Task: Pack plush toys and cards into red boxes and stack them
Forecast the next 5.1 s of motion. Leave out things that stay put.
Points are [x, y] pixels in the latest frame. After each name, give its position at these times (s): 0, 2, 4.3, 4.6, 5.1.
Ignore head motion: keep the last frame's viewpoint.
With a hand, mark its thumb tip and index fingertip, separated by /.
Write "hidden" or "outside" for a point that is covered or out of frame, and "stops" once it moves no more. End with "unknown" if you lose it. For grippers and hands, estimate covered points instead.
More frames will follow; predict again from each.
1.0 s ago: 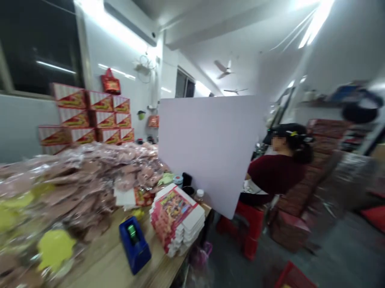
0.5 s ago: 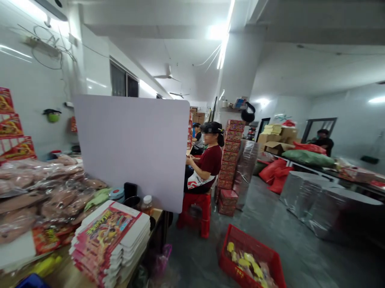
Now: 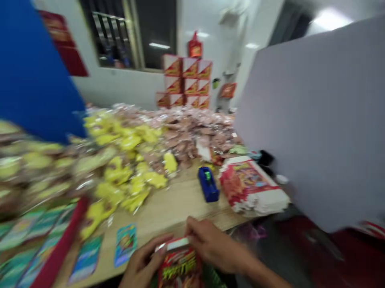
red printed toy box: [180, 266] [168, 200] [161, 228] [153, 236] [153, 236]
left hand: [168, 244]/[171, 239] [169, 200]/[172, 197] [185, 219]/[173, 205] [115, 259]/[116, 241] outside/[84, 271]
right hand: [191, 239]/[188, 242] [210, 197]/[215, 204] [185, 207]/[181, 202] [153, 243]/[142, 231] [127, 260]/[118, 264]

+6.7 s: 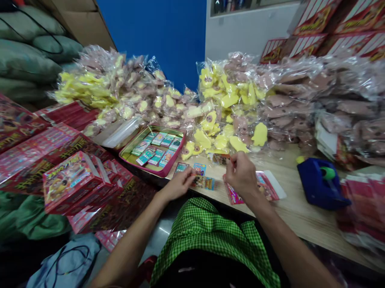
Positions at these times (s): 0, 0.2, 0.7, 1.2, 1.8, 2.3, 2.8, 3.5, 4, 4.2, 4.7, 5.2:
red printed toy box: [256, 188] [256, 188] [256, 188] [266, 186] [280, 177] [249, 190] [244, 194] [271, 185] [272, 171] [277, 179] [286, 188] [284, 190]
bagged yellow plush toy: [260, 134] [260, 134] [260, 134] [260, 134] [260, 134] [260, 134] [257, 130] [326, 193] hidden hidden hidden hidden
dark teal trading card: [203, 182] [168, 149] [223, 170] [297, 173] [297, 173] hidden hidden hidden hidden hidden hidden hidden
light blue trading card: [221, 159] [200, 170] [224, 166] [300, 171] [295, 171] hidden hidden hidden hidden hidden hidden hidden
left hand: [196, 176]/[192, 178] [163, 154]/[160, 158] [216, 168]/[212, 173] [268, 204]/[268, 166] [273, 196]/[264, 154] [257, 196]/[246, 169] [249, 200]/[242, 174] [264, 203]/[267, 157] [277, 189]/[245, 142] [266, 171]/[255, 159] [256, 181]/[260, 181] [267, 187]/[267, 174]
right hand: [228, 161]/[227, 166] [204, 184]/[199, 184] [234, 164]/[229, 171] [315, 174]/[307, 166] [315, 175]/[301, 175] [293, 154]/[279, 155] [249, 139]/[259, 133] [339, 176]/[345, 185] [327, 170]/[323, 169] [290, 180]/[286, 174] [300, 197]/[295, 193] [297, 202]/[285, 199]

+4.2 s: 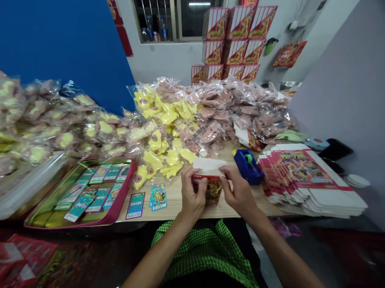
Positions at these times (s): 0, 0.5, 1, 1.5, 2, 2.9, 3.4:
red printed toy box: [208, 186] [212, 193] [211, 195] [216, 195] [212, 186] [210, 181] [208, 183]
left hand: [206, 177]/[197, 169] [199, 191]/[203, 188] [207, 193]/[205, 181] [208, 204]/[217, 196] [198, 184]/[204, 180] [201, 185]/[207, 181] [200, 188]/[205, 186]
right hand: [223, 178]/[220, 174] [230, 191]/[226, 190] [230, 196]/[222, 197] [234, 202]/[222, 203] [254, 177]/[255, 164] [246, 167]/[247, 171] [246, 178]/[251, 185]

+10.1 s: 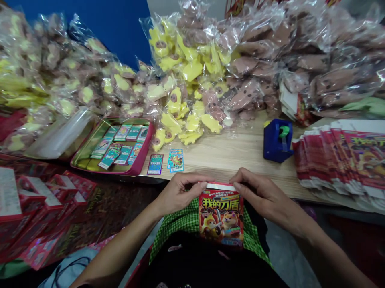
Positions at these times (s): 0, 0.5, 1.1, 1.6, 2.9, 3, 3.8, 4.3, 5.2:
red printed toy box: [221, 215] [221, 218] [234, 157] [245, 165] [252, 169] [251, 168] [220, 161] [224, 161] [235, 160]
bagged yellow plush toy: [211, 123] [211, 123] [211, 123] [211, 123] [211, 123] [211, 123] [211, 123] [225, 118] [250, 154]
left hand: [209, 185]/[216, 182] [214, 201]/[226, 188] [224, 151]/[233, 144] [239, 174]/[257, 169] [247, 176]/[258, 170] [249, 177]/[259, 171] [200, 153]/[198, 147] [221, 176]/[224, 159] [240, 180]/[230, 135]
right hand: [233, 183]/[235, 193] [236, 196]/[234, 200] [285, 150]/[284, 148] [278, 144]/[285, 147] [252, 171]/[266, 147] [251, 171]/[267, 147] [240, 133]/[232, 128] [230, 121]/[225, 116] [254, 143]/[249, 133]

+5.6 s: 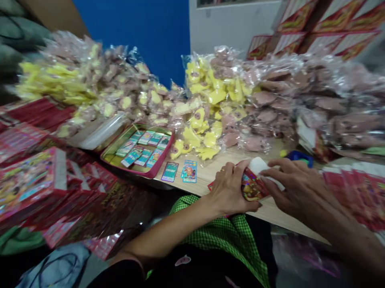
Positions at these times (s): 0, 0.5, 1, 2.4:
red printed toy box: [250, 185] [241, 185] [241, 185] [238, 172]
dark teal trading card: [170, 171] [170, 170] [169, 169] [260, 163]
light blue trading card: [190, 171] [190, 171] [190, 171] [259, 161]
left hand: [259, 208]/[250, 164] [182, 189]/[181, 169] [164, 177]/[173, 174] [243, 179]/[233, 176]
right hand: [261, 179]/[257, 178] [197, 184]/[193, 170] [190, 186]/[186, 185] [278, 165]/[268, 161]

